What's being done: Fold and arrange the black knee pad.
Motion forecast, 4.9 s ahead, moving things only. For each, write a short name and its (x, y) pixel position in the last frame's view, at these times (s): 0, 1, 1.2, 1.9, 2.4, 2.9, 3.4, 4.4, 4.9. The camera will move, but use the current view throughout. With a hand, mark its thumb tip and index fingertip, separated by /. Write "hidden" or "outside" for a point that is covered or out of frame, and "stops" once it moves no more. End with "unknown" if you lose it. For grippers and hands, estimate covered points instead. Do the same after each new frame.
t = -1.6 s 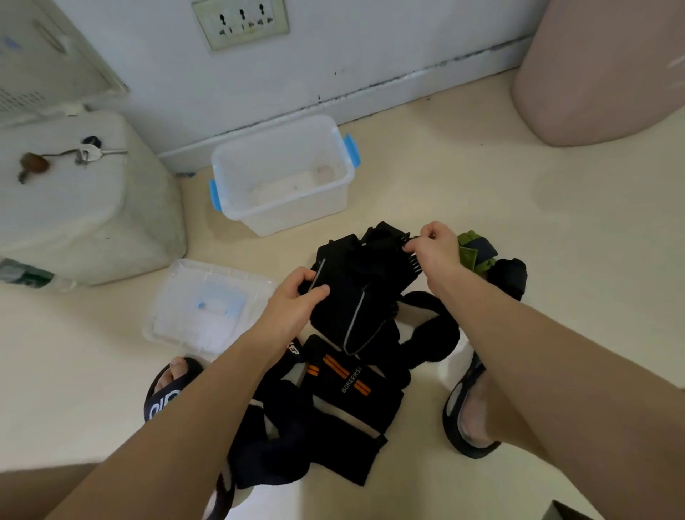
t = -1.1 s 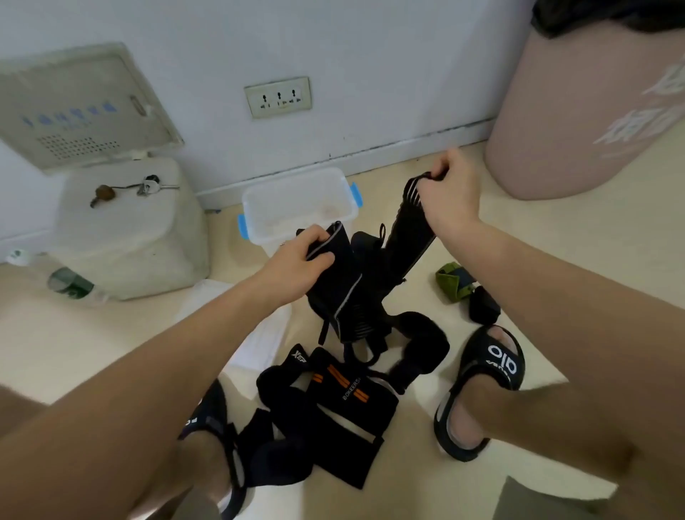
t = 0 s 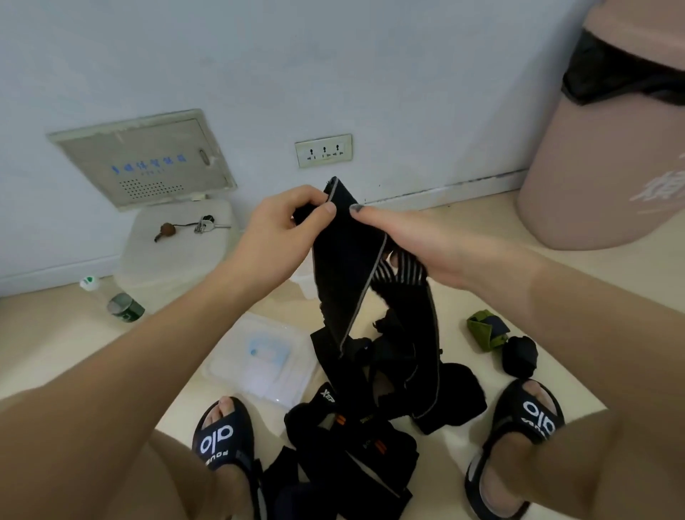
black wrap strap with grey trim: (345, 263) (328, 258) (317, 273) (332, 278) (314, 206) (330, 320) (310, 323) (316, 314) (304, 289)
black wrap strap with grey trim: (415, 316) (381, 278) (369, 249) (358, 213) (339, 251) (328, 251) (349, 227) (345, 247) (424, 232)
left hand: (330, 204)/(337, 219) (297, 193)/(305, 185) (286, 210)/(283, 162) (356, 243)/(355, 233) (337, 224)/(307, 244) (322, 210)/(302, 236) (314, 248)/(314, 258) (316, 242)/(294, 255) (321, 227)/(314, 252)
right hand: (347, 213)/(343, 242) (326, 238)/(333, 238) (360, 174)/(370, 169) (359, 123)/(367, 125) (400, 207)/(412, 177) (304, 195)/(311, 210) (373, 153)/(381, 153) (369, 204)/(356, 209) (387, 189)/(372, 193)

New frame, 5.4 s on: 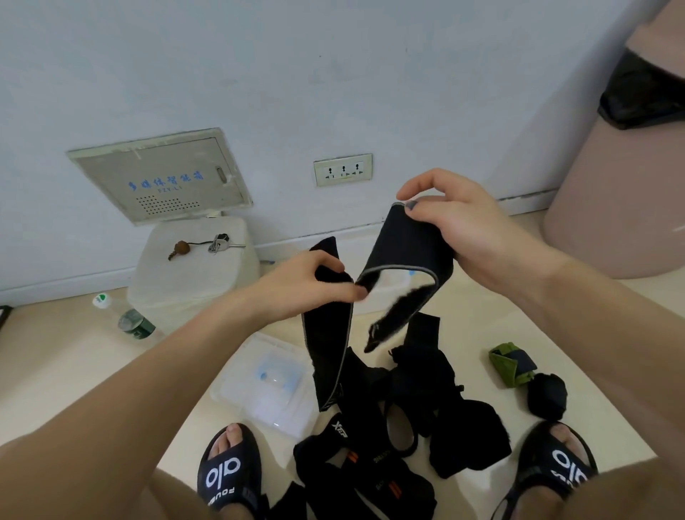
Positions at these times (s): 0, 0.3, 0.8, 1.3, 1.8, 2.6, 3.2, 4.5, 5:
black wrap strap with grey trim: (326, 332) (328, 353) (326, 330) (334, 308) (310, 271) (325, 286) (320, 285) (311, 274) (309, 274)
black wrap strap with grey trim: (409, 249) (395, 262) (381, 292) (390, 280) (381, 302) (390, 334) (369, 295) (360, 300) (345, 289)
left hand: (369, 292)/(346, 270) (390, 293)/(354, 285) (318, 251)/(333, 249) (317, 255)/(323, 227) (303, 220)/(306, 204) (301, 215)/(311, 198) (325, 209)/(332, 227) (295, 195)/(315, 183) (307, 206)/(329, 187)
right hand: (409, 211)/(397, 201) (387, 227)/(377, 213) (363, 244)/(351, 266) (373, 250)/(354, 245) (373, 255)/(353, 256) (360, 253)/(364, 265) (359, 226)/(347, 237) (358, 232)/(355, 247) (348, 233)/(347, 245)

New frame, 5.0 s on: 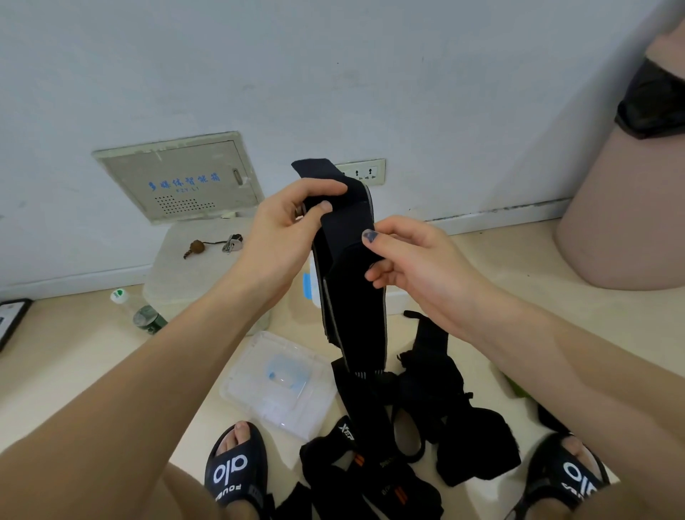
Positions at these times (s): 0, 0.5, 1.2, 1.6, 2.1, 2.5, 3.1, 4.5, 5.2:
black wrap strap with grey trim: (324, 273) (347, 262) (345, 264) (340, 275) (341, 277) (341, 277) (337, 264) (350, 283) (353, 297)
black wrap strap with grey trim: (359, 289) (360, 289) (360, 291) (363, 291) (363, 291) (361, 291) (346, 280) (340, 286) (353, 303)
left hand: (324, 208)/(346, 189) (337, 204)/(354, 194) (339, 210)/(357, 196) (341, 211)/(359, 196) (340, 208)/(359, 192) (337, 207)/(353, 191) (315, 189)/(327, 175) (327, 200)/(318, 192) (331, 218)/(336, 198)
right hand: (364, 234)/(362, 247) (368, 229)/(366, 239) (370, 229)/(366, 238) (370, 229)/(367, 238) (367, 231)/(363, 240) (369, 229)/(364, 240) (363, 256)/(365, 262) (359, 249)/(361, 263) (369, 226)/(360, 249)

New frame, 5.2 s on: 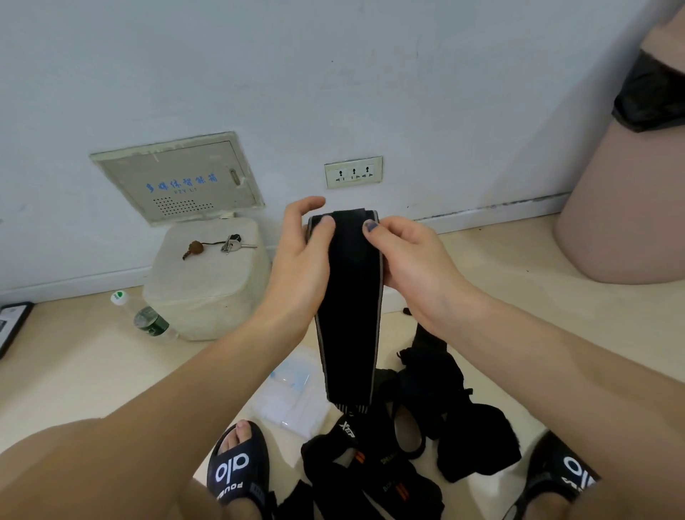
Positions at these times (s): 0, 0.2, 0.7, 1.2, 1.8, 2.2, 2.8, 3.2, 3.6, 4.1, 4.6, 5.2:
black wrap strap with grey trim: (349, 295) (348, 284) (359, 303) (392, 284) (395, 308) (356, 284) (405, 303) (381, 290) (385, 286) (383, 288) (382, 283) (380, 313)
black wrap strap with grey trim: (349, 300) (348, 287) (359, 307) (387, 279) (395, 308) (366, 284) (388, 272) (387, 274) (388, 269) (383, 263) (382, 261) (385, 255)
left hand: (326, 217)/(330, 197) (328, 217)/(336, 199) (338, 239)/(344, 211) (370, 265)/(356, 217) (383, 279)/(387, 261) (346, 251)/(358, 256) (372, 269)/(359, 225) (370, 247)/(366, 214) (367, 252)/(368, 227) (364, 257)/(367, 218) (361, 243)/(370, 225) (363, 225)/(369, 216)
right hand: (364, 223)/(355, 247) (362, 224)/(354, 245) (364, 242)/(345, 250) (392, 223)/(383, 224) (408, 214)/(394, 229) (369, 278)/(374, 261) (402, 242)/(401, 216) (397, 246)/(390, 229) (401, 245)/(401, 219) (395, 260)/(392, 219) (398, 244)/(389, 229) (394, 226)/(397, 233)

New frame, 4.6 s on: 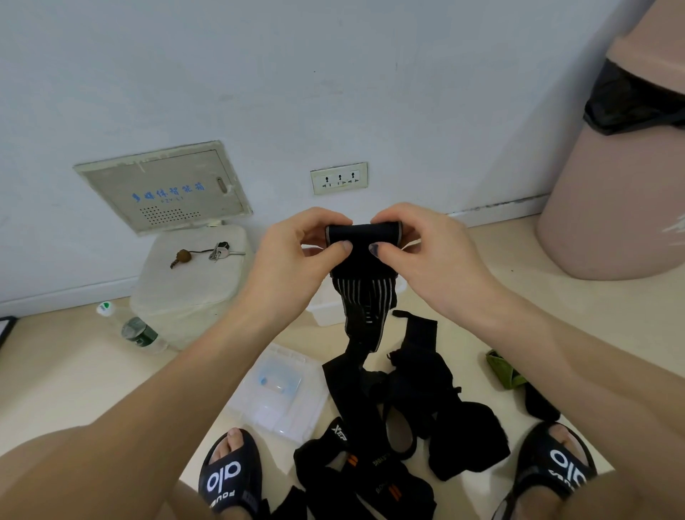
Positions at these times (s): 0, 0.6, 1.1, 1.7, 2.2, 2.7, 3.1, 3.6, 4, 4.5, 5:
black wrap strap with grey trim: (364, 284) (363, 313) (369, 327) (360, 322) (366, 327) (360, 326) (362, 327) (378, 327) (363, 326) (363, 317) (385, 305)
black wrap strap with grey trim: (364, 263) (366, 257) (363, 255) (362, 256) (361, 262) (360, 262) (361, 262) (362, 266) (361, 262) (361, 257) (362, 248)
left hand: (343, 246)/(351, 229) (344, 228)/(349, 220) (335, 221)/(351, 218) (345, 227)/(346, 214) (342, 226)/(351, 214) (343, 233)/(352, 227) (350, 236)/(352, 233) (352, 244)/(359, 236) (347, 243)/(352, 239) (350, 230)/(358, 228) (351, 242)/(355, 220)
right hand: (378, 246)/(370, 232) (374, 229)/(377, 235) (371, 221)/(362, 227) (377, 222)/(367, 219) (375, 231)/(365, 228) (368, 223)/(358, 234) (370, 232)/(362, 232) (370, 240)/(363, 233) (366, 237)/(361, 231) (368, 244)/(367, 227) (370, 235)/(361, 222)

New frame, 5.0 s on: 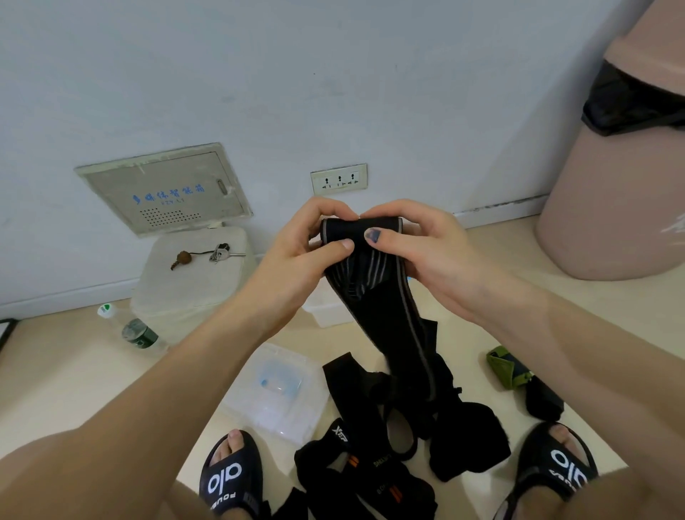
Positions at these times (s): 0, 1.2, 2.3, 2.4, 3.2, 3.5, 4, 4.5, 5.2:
black wrap strap with grey trim: (385, 306) (347, 291) (353, 297) (337, 284) (371, 283) (355, 275) (357, 263) (358, 273) (354, 273)
black wrap strap with grey trim: (363, 249) (358, 239) (356, 237) (342, 227) (367, 253) (356, 234) (359, 229) (352, 230) (352, 232)
left hand: (351, 243)/(356, 221) (350, 235)/(353, 222) (338, 236)/(345, 224) (324, 224)/(329, 212) (358, 261)/(363, 239) (345, 249)/(352, 219) (345, 222)/(353, 216) (339, 233)/(343, 217) (337, 216)/(346, 227)
right hand: (370, 236)/(361, 223) (366, 237)/(359, 232) (366, 219)/(361, 212) (418, 176)/(404, 190) (373, 207)/(361, 240) (361, 218)/(355, 233) (363, 232)/(365, 217) (361, 226)/(357, 222) (357, 232)/(355, 222)

